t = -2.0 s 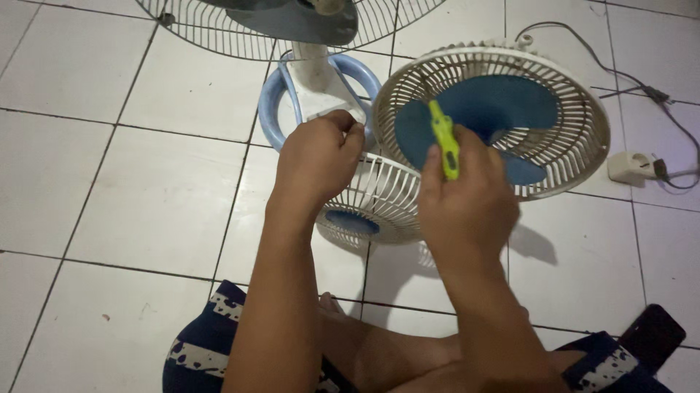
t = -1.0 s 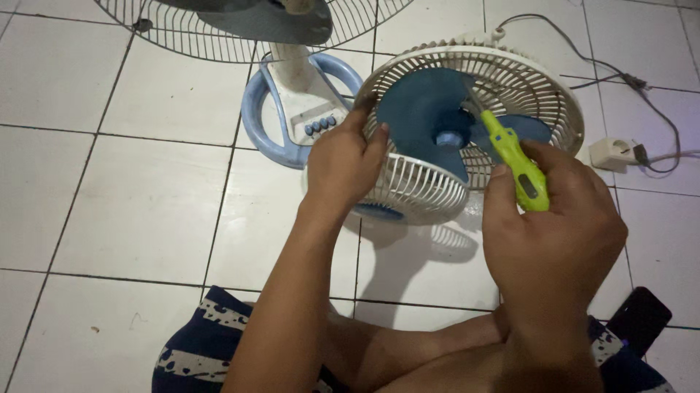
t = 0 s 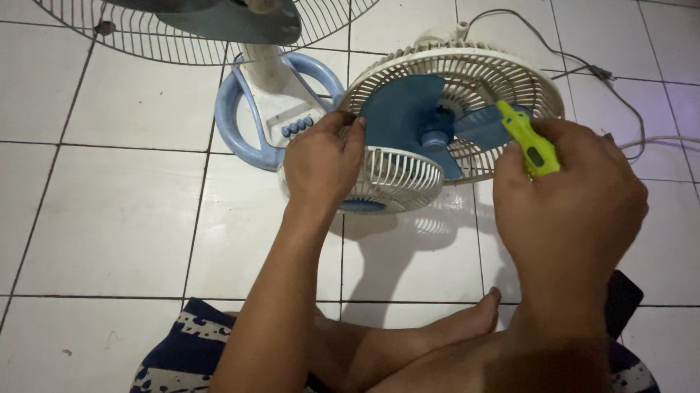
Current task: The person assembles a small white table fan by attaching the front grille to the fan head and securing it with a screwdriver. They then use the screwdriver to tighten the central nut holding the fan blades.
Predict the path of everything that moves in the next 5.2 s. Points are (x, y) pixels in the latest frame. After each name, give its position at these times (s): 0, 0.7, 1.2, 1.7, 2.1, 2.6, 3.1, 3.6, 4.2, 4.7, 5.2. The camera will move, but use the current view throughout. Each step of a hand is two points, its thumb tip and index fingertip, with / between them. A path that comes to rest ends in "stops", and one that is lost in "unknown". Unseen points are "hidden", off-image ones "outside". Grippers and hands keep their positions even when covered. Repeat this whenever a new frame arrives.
lime-green screwdriver: (518, 127) (527, 118) (555, 131) (540, 145) (513, 117) (523, 103) (505, 90) (483, 103) (490, 105) (489, 114) (458, 128)
white front fan grille with blue center cap: (372, 181) (370, 180) (431, 204) stops
small white table fan with blue blades: (443, 118) (442, 117) (435, 113) (438, 110) (436, 111) (430, 113) stops
left hand: (360, 121)/(353, 123) (360, 122)/(353, 119) (426, 144)/(414, 131) (437, 155)/(418, 118) (437, 157)/(427, 125) (434, 154)/(425, 131) (435, 160)/(425, 131) (432, 159)/(425, 132) (431, 162)/(424, 135) (436, 164)/(426, 129) (440, 163)/(430, 129)
right hand: (521, 148)/(546, 125) (534, 136)/(555, 105) (559, 158)/(583, 138) (550, 169)/(569, 150) (511, 124)/(545, 107) (522, 115)/(549, 91) (508, 111)/(524, 73) (491, 131)/(507, 96) (499, 124)/(514, 96) (497, 134)/(511, 104) (473, 165)/(476, 135)

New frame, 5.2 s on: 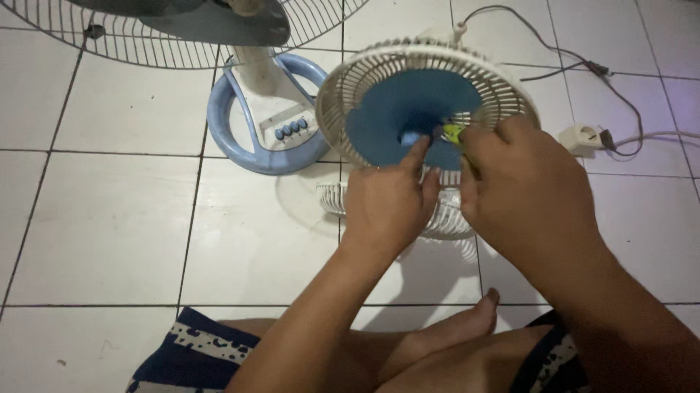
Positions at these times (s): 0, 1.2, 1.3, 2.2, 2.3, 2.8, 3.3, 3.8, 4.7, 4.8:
lime-green screwdriver: (455, 134) (509, 160) (507, 160) (488, 149) (485, 147) (463, 138) (474, 150) (470, 150) (478, 151) (476, 153)
right hand: (471, 172)/(474, 142) (515, 181)/(530, 154) (509, 175)/(524, 149) (491, 171)/(504, 147) (485, 170)/(497, 146) (467, 174)/(472, 155) (474, 179)/(482, 160) (469, 181)/(475, 165) (478, 169)/(489, 155) (479, 169)/(489, 154)

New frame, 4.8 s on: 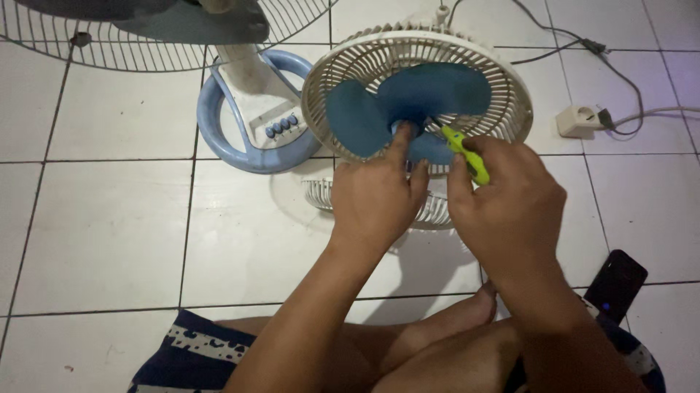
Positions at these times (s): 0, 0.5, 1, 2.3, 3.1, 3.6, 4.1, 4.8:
lime-green screwdriver: (457, 143) (460, 146) (466, 146) (461, 159) (459, 141) (459, 142) (456, 142) (455, 147)

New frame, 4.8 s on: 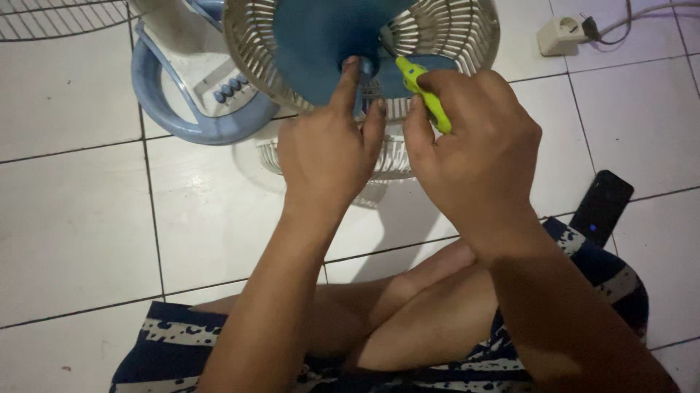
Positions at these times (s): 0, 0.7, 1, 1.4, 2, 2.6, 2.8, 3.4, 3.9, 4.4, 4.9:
lime-green screwdriver: (413, 76) (411, 73) (428, 80) (442, 91) (431, 68) (421, 65) (419, 71) (417, 68) (412, 67) (411, 70) (409, 64)
small white table fan with blue blades: (360, 46) (356, 41) (358, 36) (365, 35) (358, 32) stops
right hand: (416, 101)/(424, 83) (416, 92)/(423, 74) (435, 98)/(446, 74) (449, 116)/(462, 88) (439, 98)/(451, 68) (425, 90)/(435, 64) (419, 96)/(429, 70) (420, 94)/(430, 76) (412, 99)/(422, 76) stops

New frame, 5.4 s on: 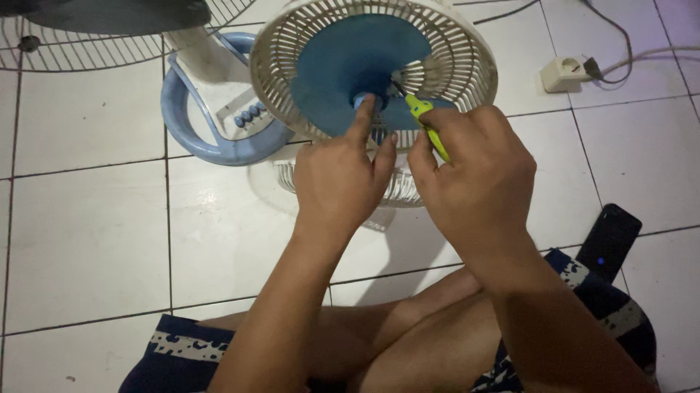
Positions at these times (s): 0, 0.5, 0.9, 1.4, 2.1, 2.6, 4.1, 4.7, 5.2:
lime-green screwdriver: (421, 112) (419, 108) (421, 108) (422, 108) (431, 113) (427, 112) (462, 124) (494, 132) (594, 163)
white front fan grille with blue center cap: (394, 186) (394, 186) (394, 186) (394, 186) (394, 186) (394, 186) (394, 186) (394, 186) (358, 194)
left hand: (392, 140)/(369, 96) (394, 142)/(367, 99) (394, 139)/(368, 96) (392, 139)/(369, 97) (376, 131)/(357, 109) (378, 132)/(358, 94) (387, 141)/(358, 96) (376, 133)/(358, 119) (284, 94)/(305, 131)
right hand: (422, 136)/(429, 115) (418, 135)/(427, 117) (418, 132)/(428, 115) (424, 131)/(432, 116) (435, 141)/(444, 121) (430, 136)/(438, 117) (463, 136)/(478, 117) (494, 150)/(526, 122) (532, 153)/(551, 133)

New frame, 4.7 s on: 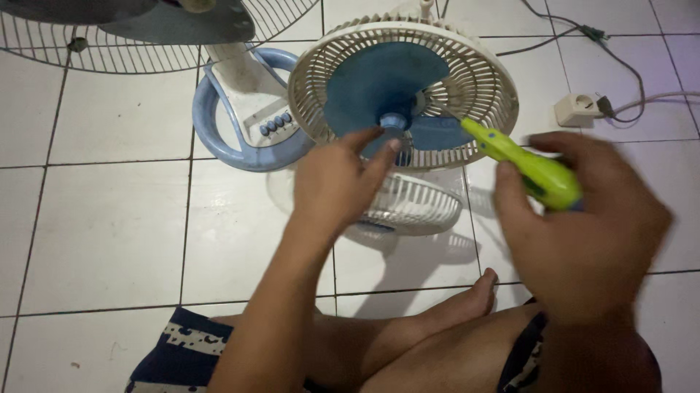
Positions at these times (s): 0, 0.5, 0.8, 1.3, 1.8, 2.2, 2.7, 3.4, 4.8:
lime-green screwdriver: (509, 153) (600, 188) (466, 184) (503, 205) (514, 190) (483, 186) (466, 201) (423, 241) (396, 245)
white front fan grille with blue center cap: (388, 203) (385, 196) (373, 190) (373, 167) (380, 166) (358, 188) (345, 181) (345, 136) (368, 197)
left hand: (396, 147)/(379, 133) (316, 105)/(329, 140) (311, 109)/(314, 142) (309, 155)/(262, 121) (316, 189)/(288, 136) (328, 200)/(301, 150) (331, 179)/(255, 87) (258, 151)/(251, 110) (254, 149)/(279, 142)
right hand: (508, 170)/(539, 146) (543, 175)/(561, 157) (414, 216)/(450, 143) (461, 171)/(464, 156) (462, 198)/(472, 164) (422, 214)/(440, 145) (428, 209)/(432, 179) (413, 232)/(401, 216) (408, 212)/(431, 184)

